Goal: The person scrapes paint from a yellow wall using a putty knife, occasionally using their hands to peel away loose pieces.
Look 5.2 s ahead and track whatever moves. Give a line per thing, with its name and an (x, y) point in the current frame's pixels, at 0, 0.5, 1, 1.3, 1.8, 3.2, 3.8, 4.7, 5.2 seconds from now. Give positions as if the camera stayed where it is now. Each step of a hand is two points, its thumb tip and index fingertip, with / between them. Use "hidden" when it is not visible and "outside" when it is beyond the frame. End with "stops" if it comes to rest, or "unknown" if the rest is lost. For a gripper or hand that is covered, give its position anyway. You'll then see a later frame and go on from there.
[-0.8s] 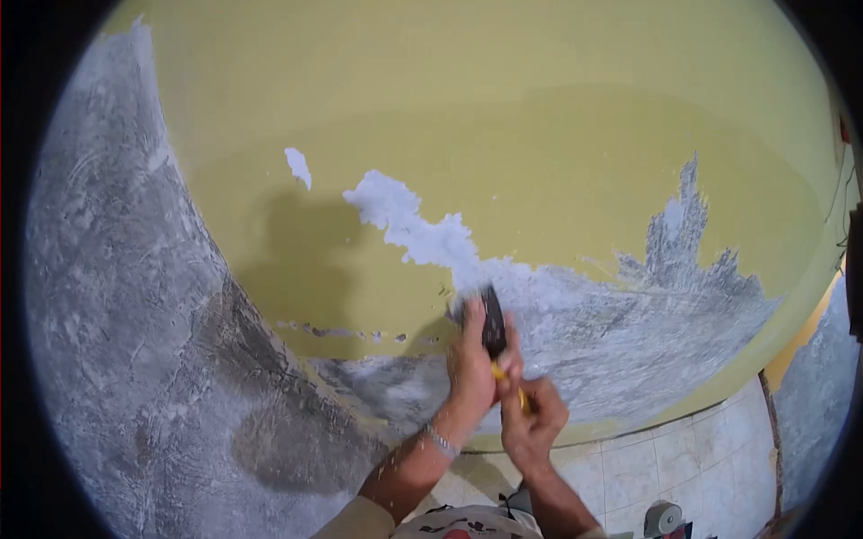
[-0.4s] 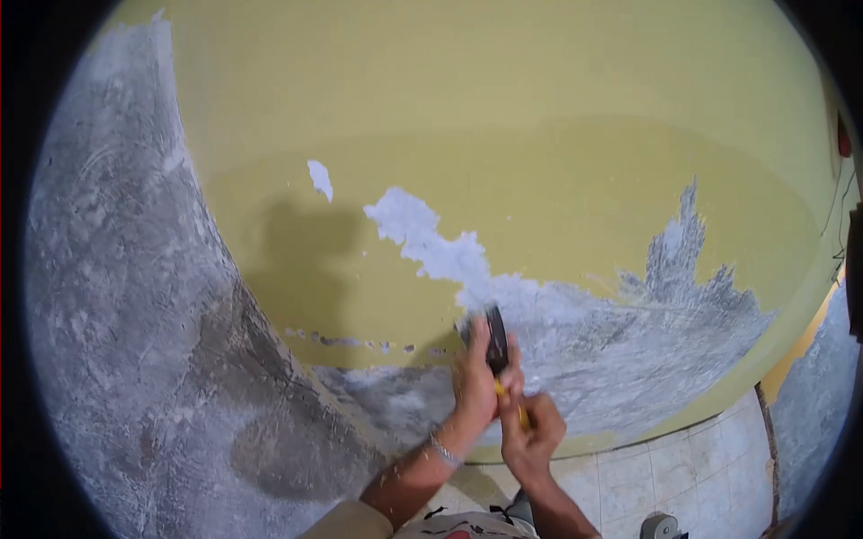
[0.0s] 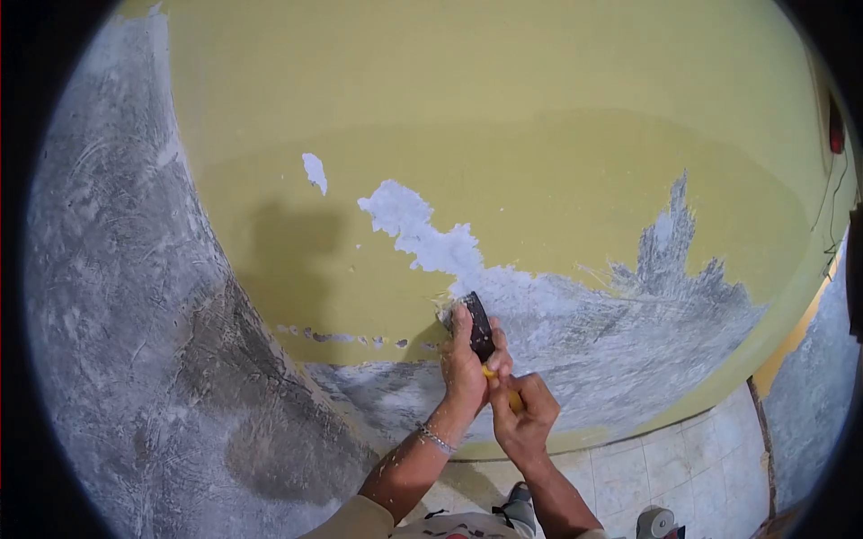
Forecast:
putty knife with yellow handle: (484, 350) (480, 353) (475, 353) (486, 355) (486, 352) (494, 379) (501, 424) (476, 397) (474, 418)
left hand: (460, 315)/(496, 335) (458, 313)/(493, 332) (448, 309)/(485, 327) (451, 300)/(490, 320) (449, 284)/(486, 306) outside outside (379, 477)/(383, 478) (465, 398)/(488, 408)
right hand: (502, 390)/(508, 394) (498, 392)/(505, 400) (496, 384)/(500, 386) (498, 382)/(503, 384) (497, 372)/(505, 379) (501, 404)/(509, 381) (508, 441)/(510, 422) (489, 420)/(491, 405) (480, 443)/(483, 432)

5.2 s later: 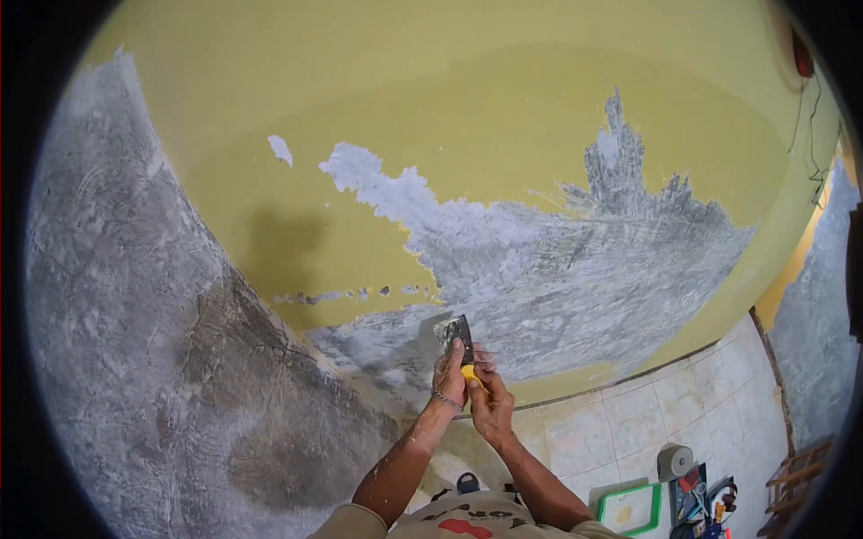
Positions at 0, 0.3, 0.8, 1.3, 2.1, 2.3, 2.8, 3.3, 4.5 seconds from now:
putty knife with yellow handle: (464, 356) (462, 342) (461, 340) (456, 335) (456, 331) (458, 326) (467, 341) (460, 335) (486, 385)
left hand: (452, 337)/(477, 345) (446, 321)/(471, 334) (436, 312)/(467, 327) (437, 311)/(465, 325) (434, 311)/(460, 332) (436, 307)/(463, 325) (437, 314)/(463, 335) (447, 331)/(478, 339) (428, 392)/(444, 384)
right hand: (473, 379)/(475, 369) (473, 370)/(476, 364) (473, 364)/(474, 361) (469, 358)/(474, 356) (469, 359)/(476, 355) (472, 355)/(479, 353) (474, 362)/(480, 360) (478, 363)/(483, 356) (499, 407)/(504, 400)

